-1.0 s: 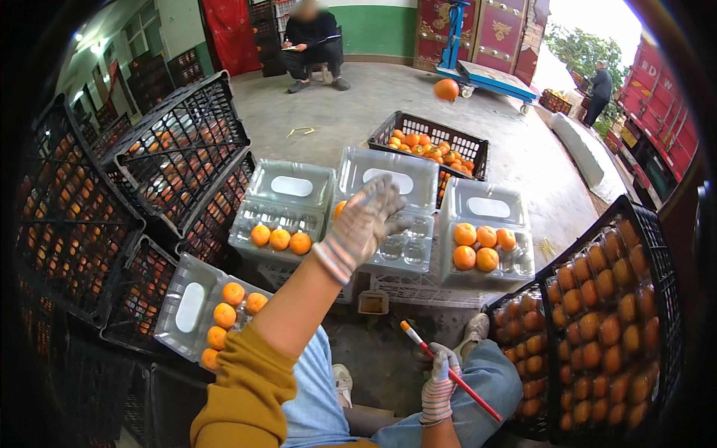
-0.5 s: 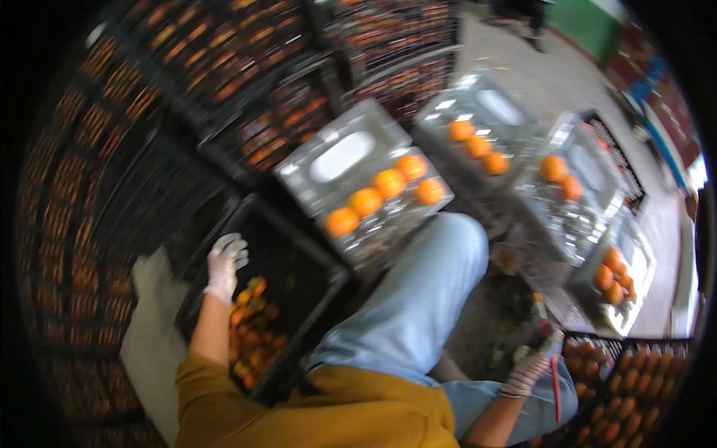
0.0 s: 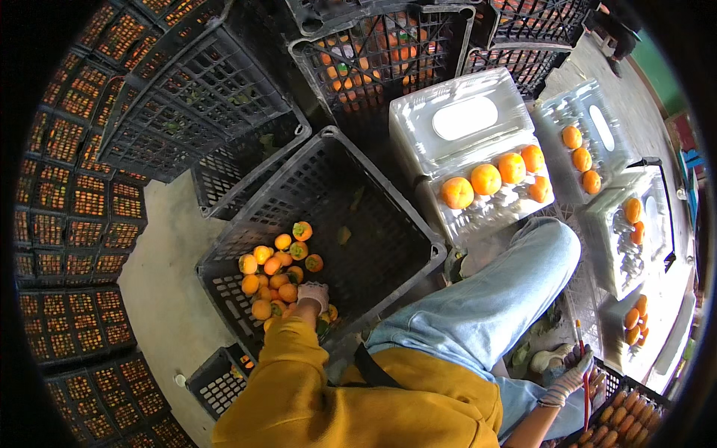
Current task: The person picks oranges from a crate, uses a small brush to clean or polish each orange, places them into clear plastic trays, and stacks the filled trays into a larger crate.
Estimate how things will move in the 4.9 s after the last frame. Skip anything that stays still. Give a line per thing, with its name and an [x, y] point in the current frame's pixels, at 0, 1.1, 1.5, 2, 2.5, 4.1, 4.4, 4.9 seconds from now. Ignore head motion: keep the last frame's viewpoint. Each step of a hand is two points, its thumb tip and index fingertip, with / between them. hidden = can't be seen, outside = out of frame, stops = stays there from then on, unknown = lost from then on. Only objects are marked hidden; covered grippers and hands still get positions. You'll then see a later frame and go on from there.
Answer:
red-handled brush: [584, 375] [586, 395] [576, 401] [564, 398] [565, 383] [579, 336] [600, 354] [591, 396]
orange persimmon: hidden [584, 296] [586, 313] [633, 350] stops
orange persimmon: hidden hidden hidden hidden hidden [308, 255] [501, 228] [596, 312]
left hand: [321, 305]/[321, 290] [587, 274]/[586, 301] [592, 296]/[588, 311] [624, 359]/[640, 342] [631, 345]/[648, 326] [297, 252]/[308, 250] [483, 221]/[508, 205] [605, 297]/[606, 305]
right hand: [591, 351]/[585, 345] [593, 373]/[592, 365] [589, 371]/[589, 364] [580, 375]/[579, 368] [579, 362]/[577, 356] [574, 340]/[588, 328] [606, 346]/[601, 345] [598, 377]/[596, 375]

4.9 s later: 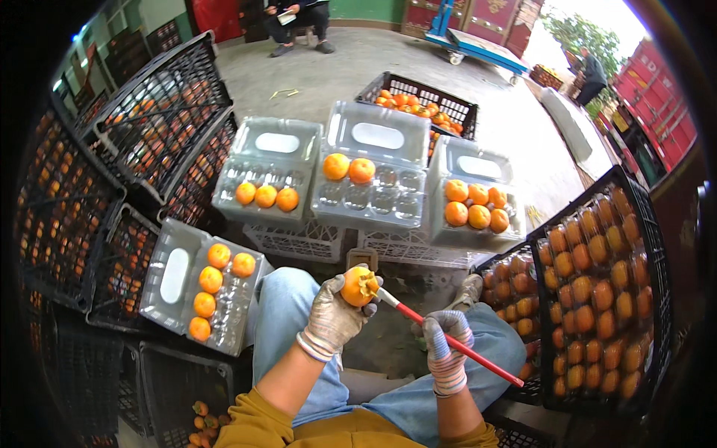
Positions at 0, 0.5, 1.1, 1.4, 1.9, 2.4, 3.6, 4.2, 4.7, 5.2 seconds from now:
red-handled brush: [448, 338] [463, 328] [448, 329] [434, 310] [402, 278] [420, 273] [448, 290] [418, 328] [447, 346] [449, 351]
orange persimmon: [358, 287] [475, 218] [506, 197] [513, 201] stops
orange persimmon: hidden hidden hidden hidden hidden hidden [178, 390] [361, 313] stops
orange persimmon: hidden hidden hidden hidden hidden hidden [192, 411] [349, 332] [346, 346] [345, 345]
left hand: [339, 277]/[366, 269] [484, 231]/[471, 202] [512, 207]/[504, 178] [371, 202]/[363, 180] [160, 433]/[152, 430] [241, 433]/[229, 436] [171, 402]/[184, 378] [368, 335]/[353, 292] [364, 337]/[357, 295] [364, 333]/[365, 295]
right hand: [429, 322]/[429, 321] [455, 310]/[453, 311] [440, 307]/[438, 309] [421, 293]/[421, 295] [377, 269]/[381, 264] [433, 277]/[406, 265] [443, 302]/[442, 282] [405, 318]/[407, 302] [438, 335]/[436, 327] [438, 341]/[434, 337]

